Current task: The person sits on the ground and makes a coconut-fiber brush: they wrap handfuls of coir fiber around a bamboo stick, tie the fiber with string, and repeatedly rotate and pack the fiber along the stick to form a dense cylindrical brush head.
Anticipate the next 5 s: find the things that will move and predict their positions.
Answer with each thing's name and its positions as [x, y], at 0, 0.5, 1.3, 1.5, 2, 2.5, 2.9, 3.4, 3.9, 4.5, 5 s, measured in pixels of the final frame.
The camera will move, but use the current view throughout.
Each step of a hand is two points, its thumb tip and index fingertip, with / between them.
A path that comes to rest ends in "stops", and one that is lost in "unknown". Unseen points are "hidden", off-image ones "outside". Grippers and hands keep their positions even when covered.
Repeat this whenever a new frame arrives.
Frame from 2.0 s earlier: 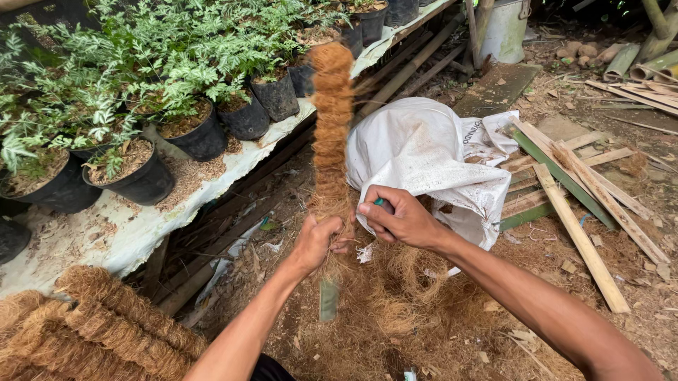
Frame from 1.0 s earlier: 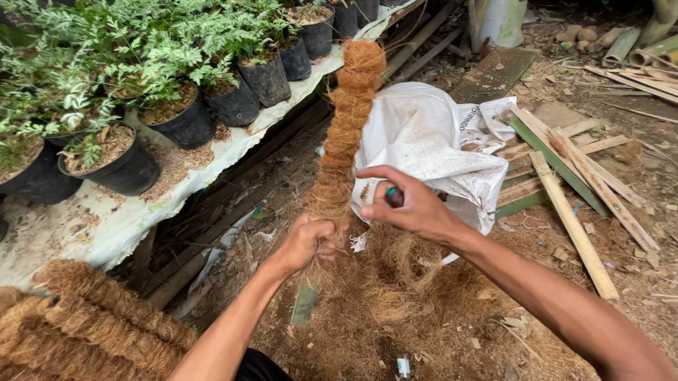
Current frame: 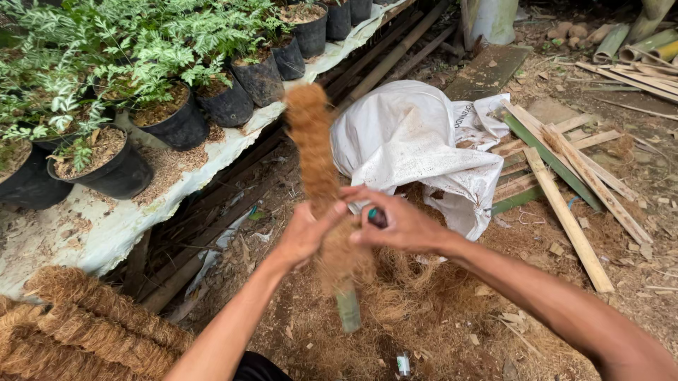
coir-wrapped bamboo stick: [326, 206] [334, 213] [343, 205] [338, 205] [327, 206] [346, 213] [355, 234] [339, 224] [349, 234] [332, 220] [398, 274]
dark thread spool with teal core: [377, 217] [388, 190] [372, 198] [379, 188] [404, 180] [430, 161] [385, 201] [416, 208] [371, 245] [390, 237] [422, 185]
left hand: [344, 209]/[355, 199] [336, 195]/[347, 219] [354, 205]/[349, 225] [349, 201]/[350, 225] [340, 195]/[349, 215] [354, 232]/[348, 250] [356, 250]/[358, 245] [348, 236]/[343, 260] [357, 241]/[354, 246] [344, 216]/[348, 237] [393, 298]/[378, 309]
right hand: [362, 235]/[361, 216] [387, 211]/[384, 175] [375, 216]/[376, 191] [377, 206]/[378, 174] [388, 179]/[383, 176] [411, 177]/[422, 178] [370, 221]/[379, 224] [393, 242]/[416, 232] [349, 252]/[362, 257] [369, 223]/[392, 228] [411, 214]/[433, 202]

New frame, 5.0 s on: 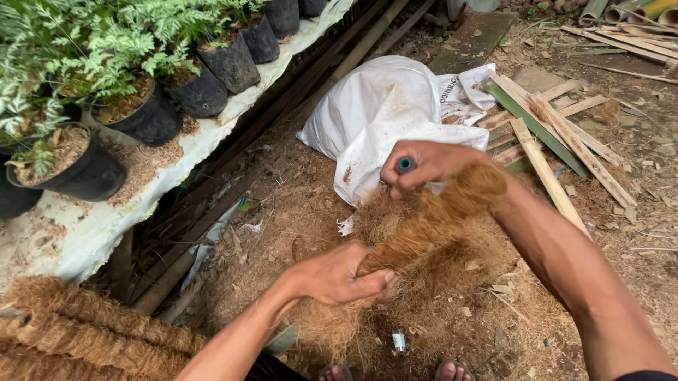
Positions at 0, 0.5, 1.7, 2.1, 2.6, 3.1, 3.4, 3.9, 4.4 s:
coir-wrapped bamboo stick: [387, 256] [333, 216] [307, 203] [326, 202] [326, 196] [322, 185] [297, 179] [286, 178] [303, 184]
dark thread spool with teal core: [406, 165] [375, 230] hidden hidden hidden hidden [303, 261] [341, 154] [378, 174]
left hand: [383, 280]/[369, 291] [346, 224]/[327, 245] [318, 197]/[324, 218] [342, 205]/[343, 223] [324, 169]/[353, 172] [293, 144]/[325, 148] [283, 154]/[307, 147] [321, 190]/[300, 167] [337, 202]/[334, 189]
right hand: [396, 195]/[418, 182] [358, 224]/[378, 226] [348, 237]/[373, 239] [355, 205]/[375, 207] [346, 189]/[343, 182] [312, 222]/[316, 220] [290, 245]/[292, 251] [327, 179]/[344, 167] [354, 191]/[375, 187]

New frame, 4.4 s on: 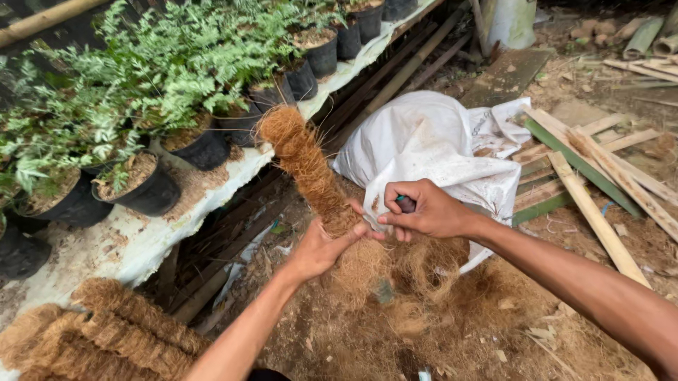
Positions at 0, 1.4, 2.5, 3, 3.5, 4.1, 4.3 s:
coir-wrapped bamboo stick: [333, 210] [385, 284] [370, 267] [385, 266] [396, 256] [331, 253] [339, 244]
dark thread spool with teal core: [406, 203] [409, 290] [427, 273] [436, 292] [428, 263] [368, 228] [375, 291]
left hand: [364, 228]/[362, 216] [408, 319]/[363, 282] [391, 292]/[389, 295] [400, 298]/[394, 295] [399, 301]/[398, 282] [367, 249]/[344, 219] [353, 247]/[335, 226]
right hand: [381, 218]/[402, 216] [389, 302]/[400, 299] [408, 272]/[409, 284] [413, 303]/[407, 297] [410, 286]/[418, 280] [360, 246]/[367, 246] [374, 281]/[381, 281]

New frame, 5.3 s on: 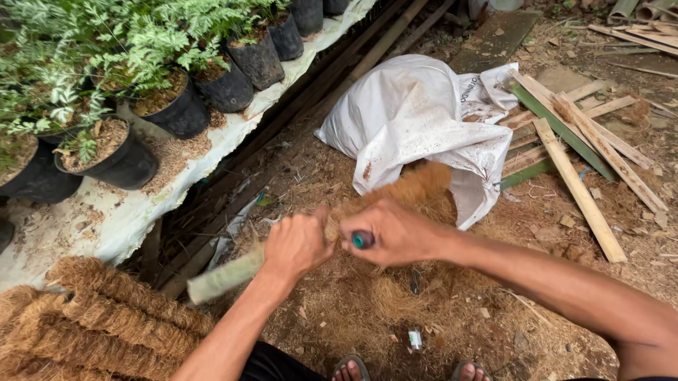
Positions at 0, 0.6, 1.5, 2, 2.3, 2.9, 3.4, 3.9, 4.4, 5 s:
coir-wrapped bamboo stick: [331, 228] [328, 197] [347, 211] [348, 191] [351, 183] [399, 265] [344, 251] [351, 204] [402, 260] [347, 205]
dark thread spool with teal core: [362, 239] [388, 242] [363, 239] [375, 243] [387, 227] [403, 213] [365, 232] [381, 222] [396, 212] [351, 242]
left hand: [313, 234]/[320, 219] [321, 220]/[316, 198] [344, 242]/[328, 212] [345, 209]/[339, 189] [343, 210]/[335, 193] [376, 282]/[370, 259] [345, 252]/[343, 262] [349, 221]/[325, 231] [373, 293]/[382, 263] [346, 234]/[349, 215]
right hand: [353, 247]/[372, 249] [367, 251]/[394, 253] [356, 241]/[361, 241] [354, 249]/[376, 250] [372, 245]/[394, 241] [401, 243]/[418, 225] [363, 251]/[380, 250] [365, 243]/[380, 244] [398, 241]/[408, 223] [339, 244]/[345, 247]

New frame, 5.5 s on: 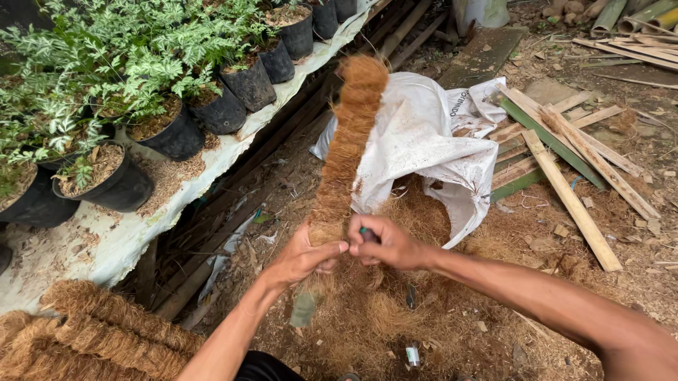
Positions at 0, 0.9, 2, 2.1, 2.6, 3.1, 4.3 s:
coir-wrapped bamboo stick: [334, 196] [345, 178] [323, 165] [323, 170] [334, 180] [378, 277] [354, 192]
dark thread spool with teal core: [368, 234] [368, 197] [371, 176] [370, 178] [363, 182] [381, 184] [392, 214]
left hand: [345, 250]/[343, 239] [334, 227]/[328, 199] [330, 219]/[334, 236] [329, 222]/[335, 240] [342, 239]/[341, 239] [357, 298]/[337, 292] [347, 244]/[335, 239]
right hand: [353, 252]/[363, 249] [355, 219]/[359, 214] [355, 200]/[367, 191] [356, 204]/[367, 193] [351, 207]/[363, 201] [371, 216]/[385, 205] [368, 228]/[385, 226]

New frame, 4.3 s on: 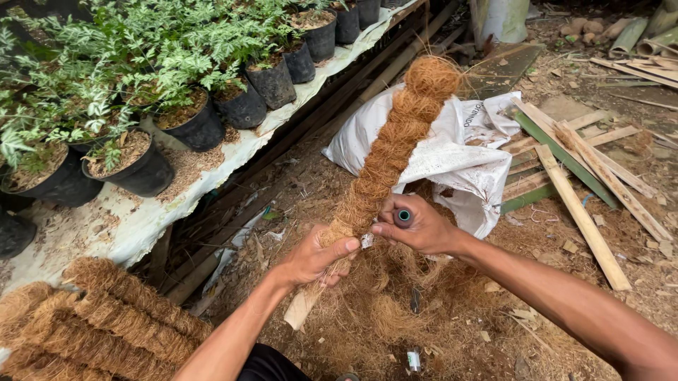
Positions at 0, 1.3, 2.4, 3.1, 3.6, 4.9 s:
coir-wrapped bamboo stick: [366, 194] [327, 183] [331, 179] [339, 203] [285, 182] [308, 175]
dark thread spool with teal core: [403, 217] [384, 246] [381, 200] [406, 191] [352, 235] [358, 252]
left hand: [356, 244]/[343, 239] [345, 226]/[334, 231] [328, 221]/[314, 189] [344, 216]/[342, 190] [326, 185]/[318, 190] [351, 254]/[303, 182]
right hand: [378, 230]/[395, 229] [363, 246]/[371, 250] [355, 206]/[351, 208] [388, 195]/[397, 198] [331, 224]/[338, 231] [333, 264]/[355, 264]

